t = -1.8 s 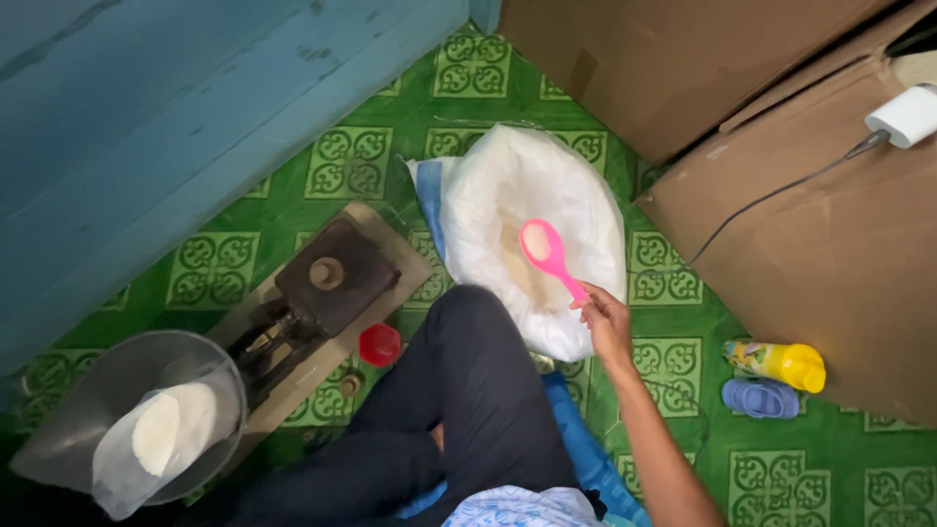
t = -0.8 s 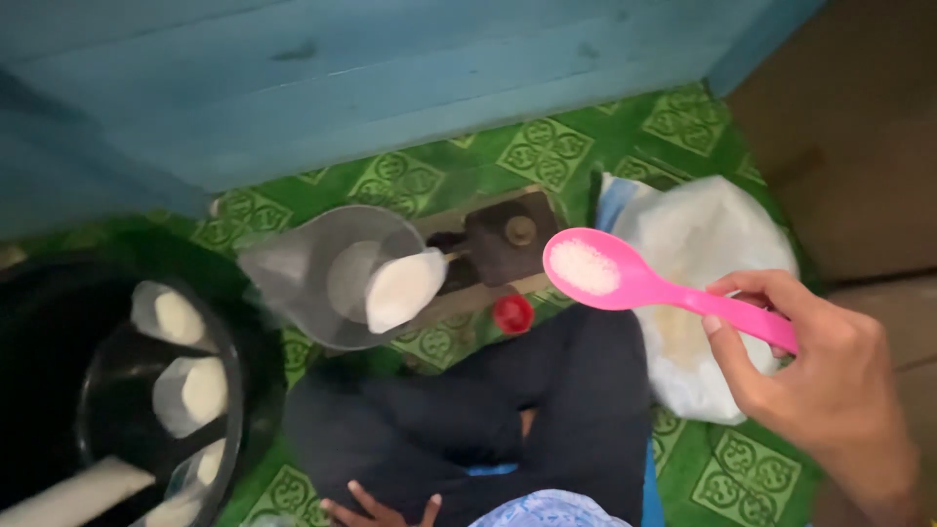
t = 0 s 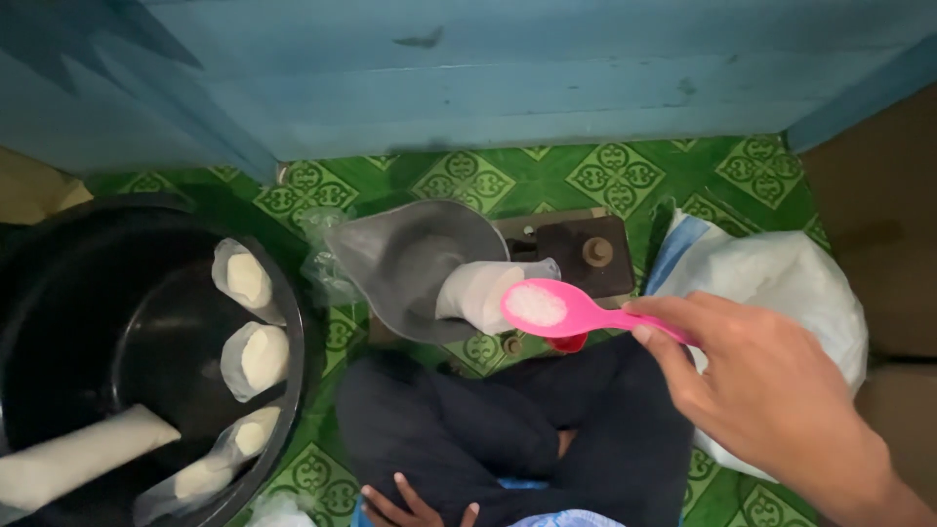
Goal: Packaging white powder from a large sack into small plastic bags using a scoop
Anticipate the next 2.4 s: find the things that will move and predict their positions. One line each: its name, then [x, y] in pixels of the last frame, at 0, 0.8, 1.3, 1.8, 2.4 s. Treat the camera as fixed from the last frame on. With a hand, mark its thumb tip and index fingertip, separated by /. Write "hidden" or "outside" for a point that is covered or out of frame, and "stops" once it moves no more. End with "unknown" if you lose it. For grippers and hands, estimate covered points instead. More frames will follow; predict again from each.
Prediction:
pink plastic scoop: [589, 315] [563, 297] [549, 301] [540, 309] [534, 311]
right hand: [646, 334]/[626, 312] [614, 305]/[603, 294] [584, 317]/[578, 299] [562, 329]/[559, 314] [561, 338]/[558, 315]

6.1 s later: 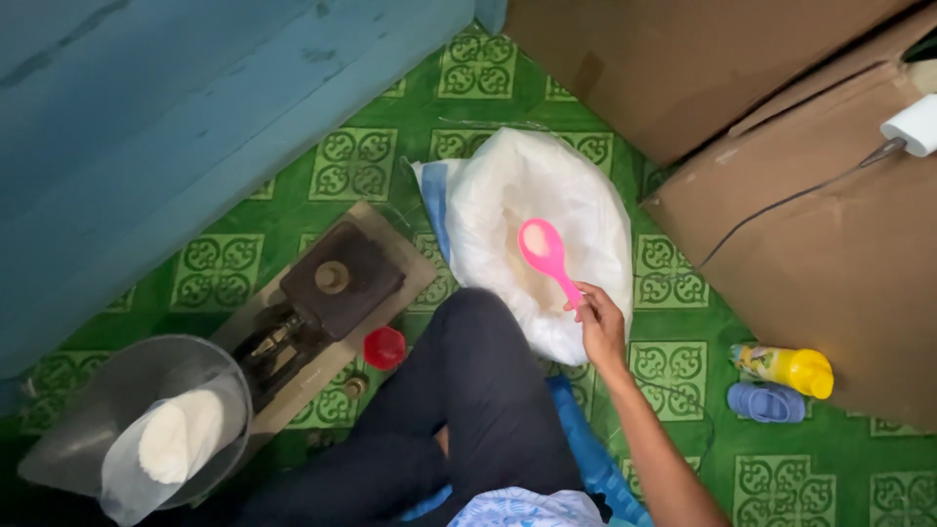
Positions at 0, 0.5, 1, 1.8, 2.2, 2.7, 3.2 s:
pink plastic scoop: [552, 261] [491, 284] [279, 432] [129, 506] [110, 515] stops
right hand: [582, 304]/[573, 283] [532, 315]/[521, 287] [334, 446]/[311, 409] [142, 521]/[165, 473] outside/[146, 484] outside/[140, 473] outside/[137, 472]

